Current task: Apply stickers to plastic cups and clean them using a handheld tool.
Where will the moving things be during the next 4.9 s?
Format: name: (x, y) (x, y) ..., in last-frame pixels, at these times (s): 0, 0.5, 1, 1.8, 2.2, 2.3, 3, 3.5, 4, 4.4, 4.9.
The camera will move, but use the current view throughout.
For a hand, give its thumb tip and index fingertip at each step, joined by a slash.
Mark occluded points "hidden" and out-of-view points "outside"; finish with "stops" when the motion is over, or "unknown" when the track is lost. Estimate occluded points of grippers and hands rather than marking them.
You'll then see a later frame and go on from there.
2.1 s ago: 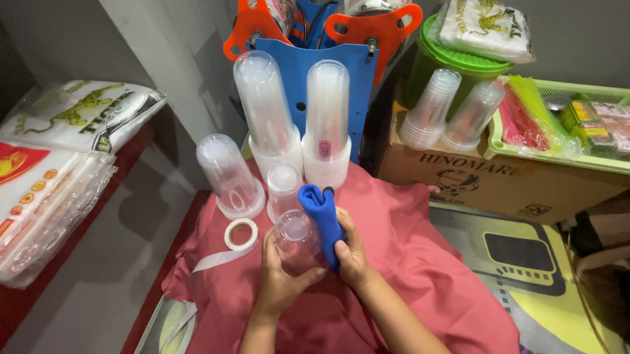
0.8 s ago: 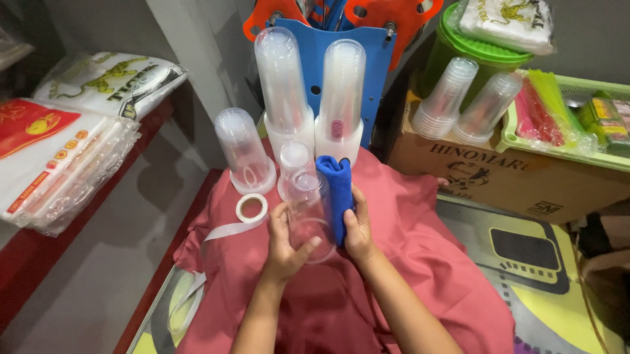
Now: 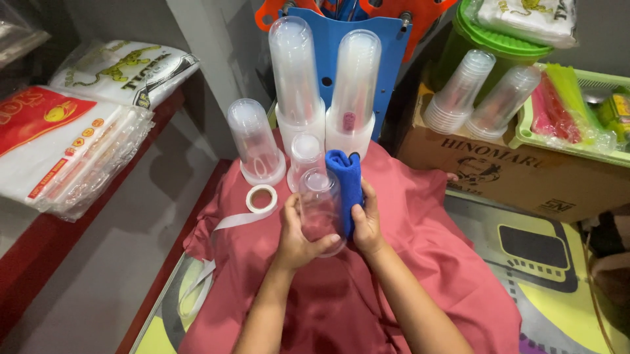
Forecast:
left hand: (338, 241)/(300, 192) (335, 235)/(307, 200) (338, 237)/(305, 197) (336, 233)/(302, 194) (338, 238)/(305, 196) (339, 236)/(307, 196) (339, 240)/(310, 196) (343, 238)/(309, 195) (338, 238)/(303, 197) (333, 229)/(300, 194) (336, 229)/(301, 196)

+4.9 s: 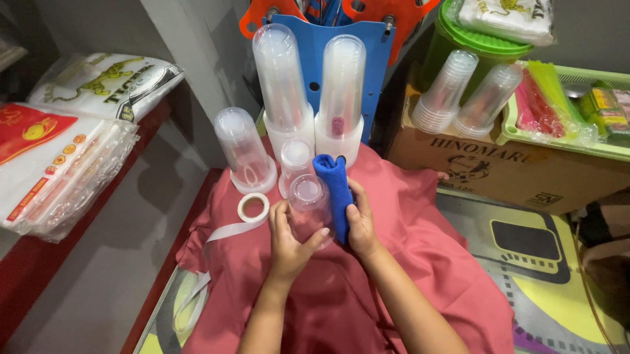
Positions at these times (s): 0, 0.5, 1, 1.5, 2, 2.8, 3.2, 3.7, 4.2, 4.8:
left hand: (327, 234)/(292, 203) (327, 233)/(292, 199) (328, 233)/(296, 200) (320, 229)/(289, 200) (323, 232)/(288, 199) (325, 240)/(293, 204) (335, 250)/(289, 206) (328, 247)/(290, 209) (320, 238)/(287, 201) (321, 239)/(286, 201)

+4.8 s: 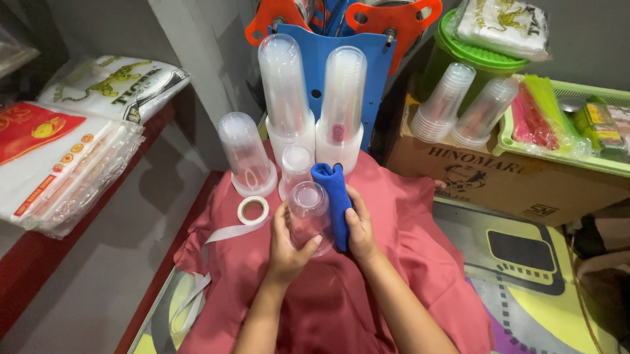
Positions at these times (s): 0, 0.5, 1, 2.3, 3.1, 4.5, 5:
clear plastic cup: (310, 217) (309, 220) (309, 220) (311, 248) (307, 246) (318, 229) (325, 226)
blue cloth-wrapped cleaning tool: (334, 203) (330, 203) (333, 207) (305, 214) (308, 214) (342, 225) (347, 229)
left hand: (323, 239)/(290, 200) (326, 242)/(292, 206) (316, 238)/(288, 209) (338, 245)/(311, 226) (333, 250)/(329, 231) (332, 249)/(306, 210) (314, 233)/(312, 206)
right hand: (350, 208)/(341, 184) (345, 207)/(336, 184) (346, 214)/(341, 188) (309, 226)/(290, 211) (312, 230)/(294, 210) (351, 222)/(355, 200) (355, 230)/(359, 205)

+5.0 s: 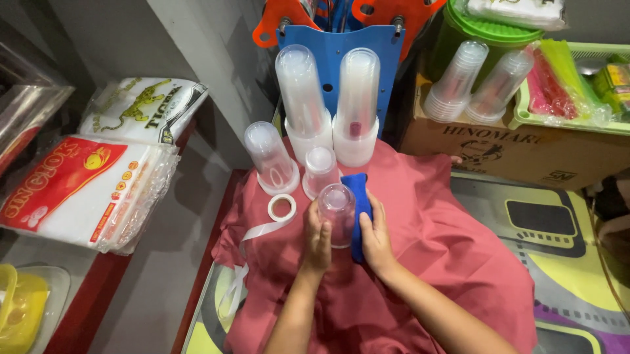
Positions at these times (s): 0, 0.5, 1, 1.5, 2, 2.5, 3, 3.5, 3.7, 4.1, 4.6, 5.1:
clear plastic cup: (337, 213) (336, 216) (351, 215) (337, 220) (334, 225) (329, 218) (337, 221) (338, 219) (341, 219) stops
blue cloth-wrapped cleaning tool: (358, 214) (360, 215) (382, 190) (371, 202) (361, 195) (364, 197) (360, 223) (363, 208) (361, 214) (368, 210) (370, 215) (365, 223)
left hand: (327, 221)/(322, 195) (358, 235)/(322, 199) (344, 234)/(320, 197) (353, 246)/(317, 202) (349, 253)/(316, 202) (336, 234)/(309, 201) (354, 245)/(327, 205) (349, 240)/(326, 197) (330, 227)/(328, 193) (353, 241)/(327, 208) (350, 245)/(332, 208) (362, 255)/(327, 211)
right hand: (366, 215)/(368, 190) (365, 223)/(373, 195) (392, 184)/(396, 162) (376, 197)/(378, 173) (358, 211)/(348, 193) (362, 214)/(354, 193) (362, 216)/(359, 193) (367, 209)/(368, 181) (364, 210)/(363, 185) (372, 220)/(375, 189) (376, 218)/(378, 188) (371, 223)/(373, 198)

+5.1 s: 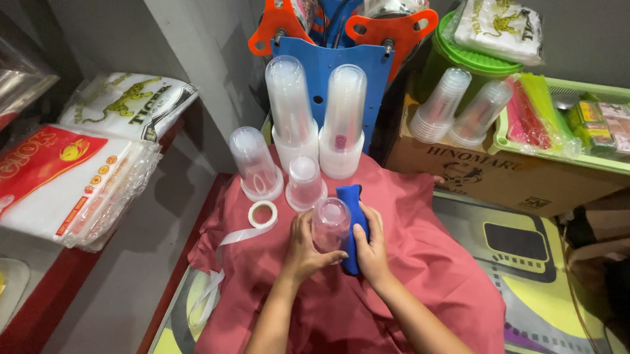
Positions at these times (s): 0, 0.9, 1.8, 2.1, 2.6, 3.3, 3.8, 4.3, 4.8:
clear plastic cup: (331, 226) (307, 217) (289, 234) (303, 231) (320, 231) (331, 254) (324, 275) (323, 275) (317, 270)
blue cloth-wrapped cleaning tool: (352, 227) (330, 236) (352, 270) (334, 276) (318, 240) (315, 245) (307, 262) (310, 273) (292, 257)
left hand: (347, 258)/(317, 213) (323, 246)/(327, 214) (301, 262)/(279, 214) (298, 257)/(297, 213) (304, 248)/(322, 223) (300, 259)/(320, 223) (298, 269)/(330, 240) (291, 260)/(317, 234) (275, 262)/(310, 223)
right hand: (357, 227)/(361, 203) (335, 256)/(335, 246) (360, 267)/(350, 239) (339, 287)/(325, 249) (324, 269)/(323, 239) (330, 272)/(326, 240) (322, 294)/(310, 270) (322, 292)/(314, 264) (313, 289)/(302, 263)

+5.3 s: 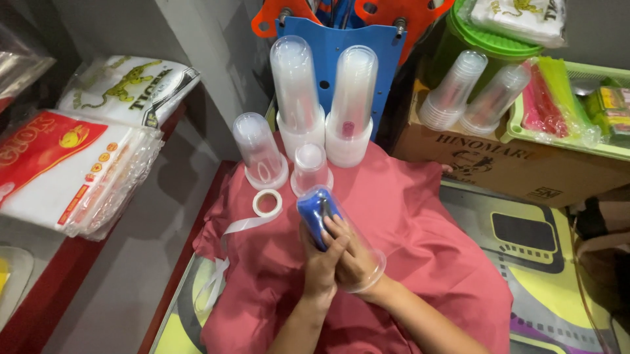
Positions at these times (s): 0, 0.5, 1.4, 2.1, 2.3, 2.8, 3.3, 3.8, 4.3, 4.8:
clear plastic cup: (340, 240) (336, 241) (339, 246) (337, 252) (340, 240) (335, 255) (337, 243) (331, 259) (284, 236) (289, 230)
blue cloth-wrapped cleaning tool: (321, 220) (324, 242) (322, 225) (319, 242) (321, 217) (324, 263) (316, 223) (320, 262) (347, 282) (379, 187)
left hand: (346, 236)/(322, 217) (338, 239)/(320, 212) (339, 246)/(332, 225) (326, 260)/(331, 228) (328, 258)/(325, 224) (322, 268)/(343, 236) (312, 254)/(331, 228) (314, 273)/(335, 225) (279, 267)/(299, 231) (318, 246)/(275, 209)
right hand: (329, 255)/(325, 232) (338, 259)/(330, 229) (329, 258)/(318, 241) (340, 265)/(329, 243) (334, 259)/(320, 242) (344, 270)/(328, 244) (332, 260)/(321, 242) (338, 274)/(325, 246) (375, 272)/(336, 249) (376, 226)/(370, 193)

